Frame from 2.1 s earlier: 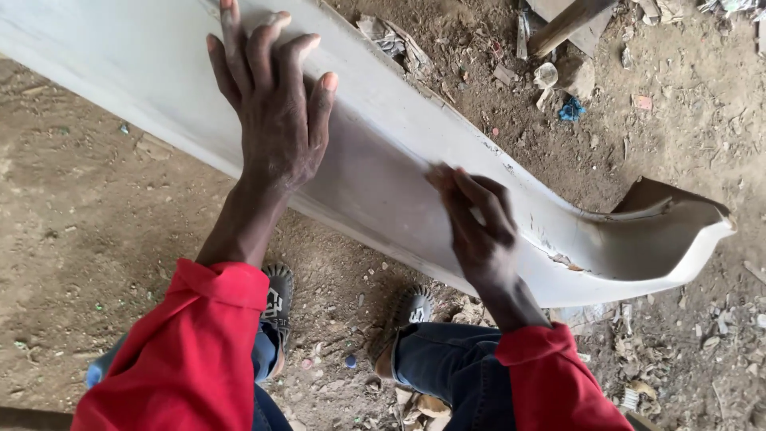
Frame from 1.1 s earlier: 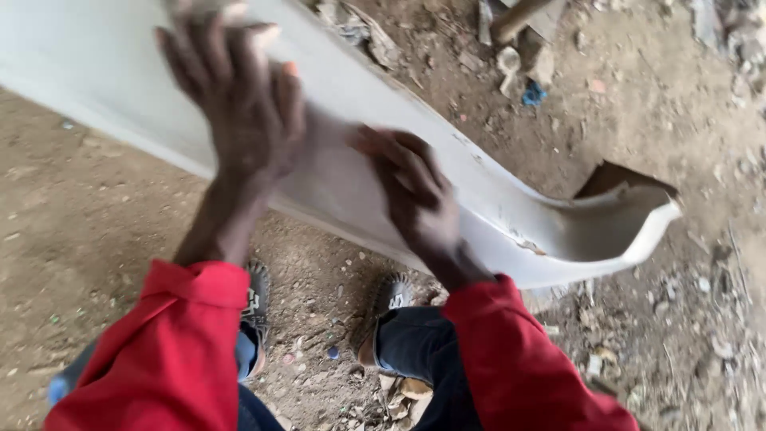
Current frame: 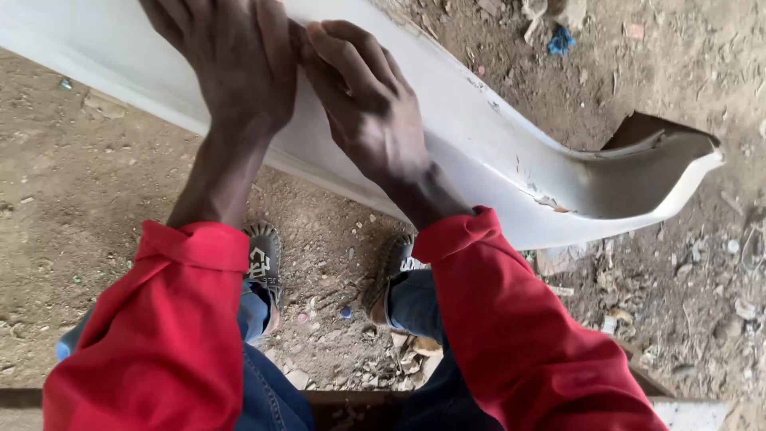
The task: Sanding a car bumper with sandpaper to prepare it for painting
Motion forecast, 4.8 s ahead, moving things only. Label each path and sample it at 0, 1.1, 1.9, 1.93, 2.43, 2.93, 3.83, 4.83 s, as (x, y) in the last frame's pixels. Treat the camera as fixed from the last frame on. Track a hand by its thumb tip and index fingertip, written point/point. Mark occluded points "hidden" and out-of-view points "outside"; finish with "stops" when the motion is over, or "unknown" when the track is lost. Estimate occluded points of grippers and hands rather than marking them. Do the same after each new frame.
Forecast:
small reddish-brown sandpaper piece: (299, 36) (393, 112) (318, 39) (318, 36) (388, 87) (460, 138) (406, 107) (345, 65)
left hand: (263, 0)/(256, 15) outside outside outside outside outside outside outside
right hand: (314, 63)/(305, 43) (399, 122)/(399, 107) (341, 75)/(338, 41) (340, 73)/(334, 40) (403, 113)/(384, 84) (465, 155)/(456, 140) (415, 125)/(412, 106) (355, 87)/(357, 65)

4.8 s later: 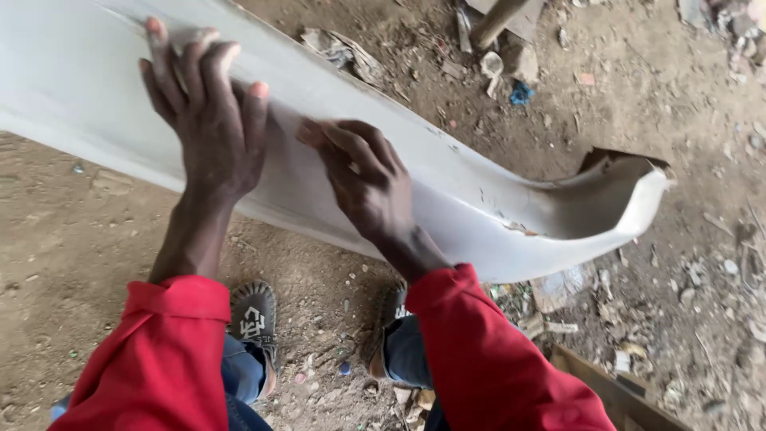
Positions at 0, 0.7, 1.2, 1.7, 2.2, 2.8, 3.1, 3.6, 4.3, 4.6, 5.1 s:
white car bumper: (299, 144) (327, 144) (339, 146) (312, 149) (315, 160) (312, 168) (317, 160) (326, 156) (306, 157) (305, 157) (300, 167)
small reddish-brown sandpaper piece: (310, 132) (334, 129) (340, 134) (353, 154) (353, 150) (342, 152) (344, 165) (347, 147) (341, 134) (308, 115) (280, 120)
left hand: (258, 84)/(238, 50) (333, 130)/(241, 46) (333, 131)/(340, 120) (336, 134)/(343, 131) (369, 149)/(354, 132) (371, 157)/(324, 137) (366, 174)/(326, 143) (366, 159)/(331, 130) (364, 146)/(337, 123) (341, 135)/(318, 114) (303, 130)/(270, 101)
right hand: (321, 148)/(319, 131) (334, 149)/(338, 134) (339, 154)/(347, 135) (410, 129)/(432, 115) (400, 123)/(411, 126) (401, 127)/(410, 131) (404, 124)/(412, 128) (408, 119)/(415, 125) (402, 115)/(417, 117) (405, 119)/(421, 113) (407, 126)/(408, 127)

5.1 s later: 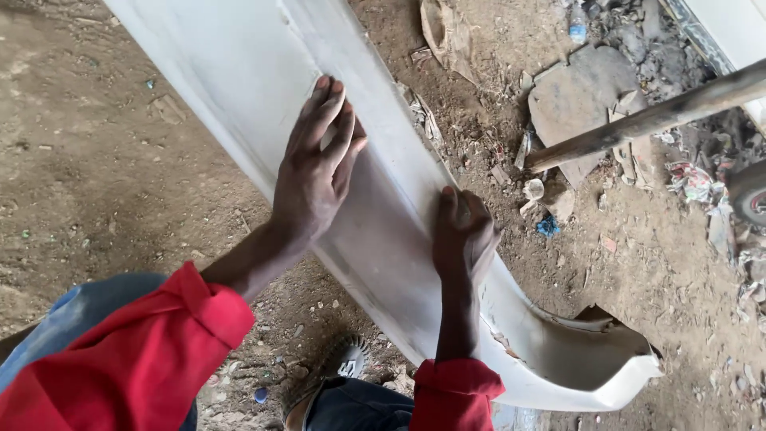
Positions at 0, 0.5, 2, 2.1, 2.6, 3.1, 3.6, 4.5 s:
small reddish-brown sandpaper piece: (357, 125) (354, 128) (377, 156) (374, 156) (376, 155) (380, 168) (387, 167) (386, 162)
left hand: (369, 143)/(360, 105) (363, 147)/(352, 107) (378, 179)/(378, 137) (378, 170)/(369, 128) (379, 169)/(378, 134) (383, 181)/(381, 147) (389, 183)/(390, 152) (390, 185)/(387, 150)

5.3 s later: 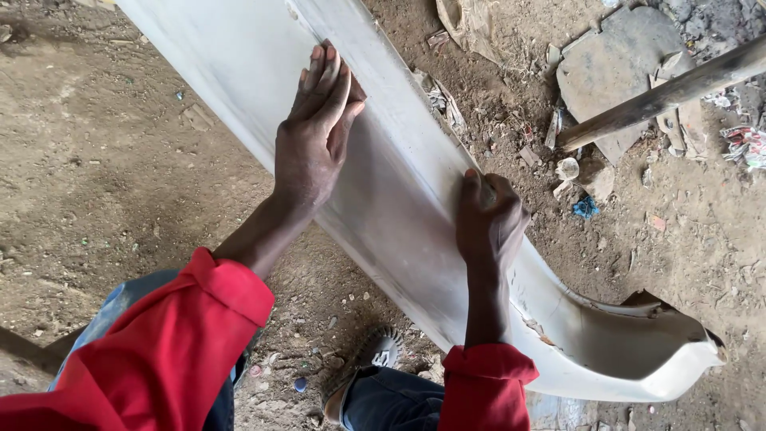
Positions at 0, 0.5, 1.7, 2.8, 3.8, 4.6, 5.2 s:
small reddish-brown sandpaper piece: (353, 81) (363, 93) (343, 90) (393, 150) (387, 143) (366, 99) (380, 129)
left hand: (358, 114)/(347, 73) (367, 119)/(359, 79) (352, 116)/(344, 76) (399, 162)/(396, 127) (392, 160)/(386, 122) (378, 121)/(369, 80) (383, 152)/(382, 108)
right hand: (469, 170)/(481, 176) (468, 168)/(479, 175) (470, 169)/(481, 176) (470, 169)/(483, 174) (474, 174)/(467, 189) (474, 173)/(471, 182) (471, 168)/(479, 172)

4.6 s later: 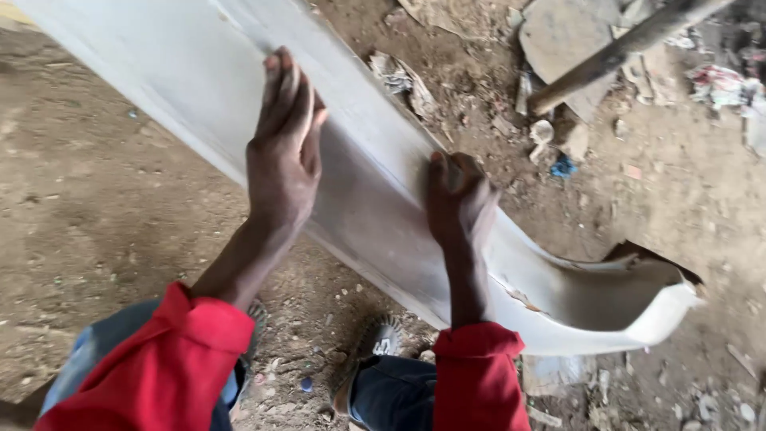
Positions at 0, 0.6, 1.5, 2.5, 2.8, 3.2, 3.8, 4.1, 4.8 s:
small reddish-brown sandpaper piece: (315, 96) (334, 126) (304, 84) (311, 91) (348, 143) (319, 110) (339, 124) (321, 100) (317, 100)
left hand: (332, 117)/(314, 76) (342, 148)/(331, 104) (316, 106)/(297, 67) (330, 118)/(316, 77) (354, 161)/(347, 129) (331, 131)/(316, 94) (343, 145)/(333, 105) (333, 124)/(320, 84) (326, 122)/(308, 82)
right hand: (439, 156)/(439, 165) (435, 152)/(445, 154) (439, 156)/(436, 167) (437, 152)/(448, 154) (437, 150)/(448, 153) (440, 152)/(441, 160) (432, 154)/(445, 157) (432, 153)/(443, 157) (437, 155)/(436, 164)

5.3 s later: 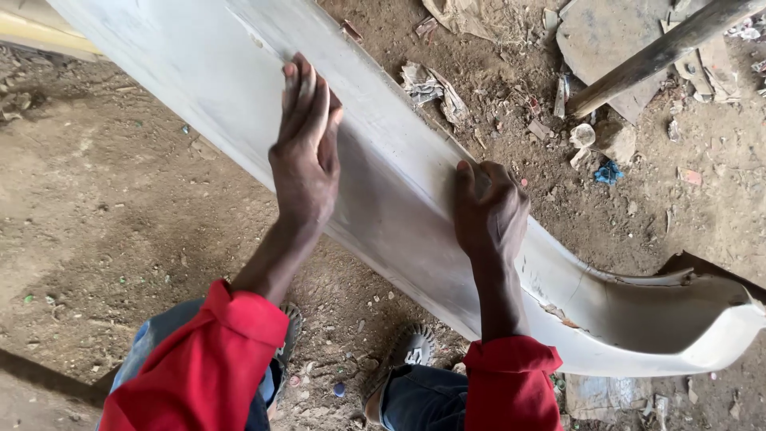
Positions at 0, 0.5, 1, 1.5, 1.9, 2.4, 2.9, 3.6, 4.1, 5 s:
small reddish-brown sandpaper piece: (332, 95) (328, 86) (342, 104) (374, 149) (396, 164) (389, 156) (405, 172) (347, 110) (336, 102) (332, 101)
left hand: (342, 115)/(324, 77) (338, 105)/(322, 72) (353, 126)/(340, 91) (389, 165)/(380, 136) (407, 184)/(407, 153) (409, 186)/(409, 159) (422, 198)/(419, 176) (374, 139)/(365, 119) (362, 126)/(352, 107) (351, 125)/(343, 98)
right hand: (465, 165)/(467, 174) (462, 163)/(475, 167) (465, 161)/(478, 165) (468, 158)/(479, 161) (467, 159)/(481, 160) (469, 160)/(481, 165) (468, 161)/(479, 164) (468, 162)/(478, 165) (465, 164)/(478, 167) (466, 167)/(468, 173)

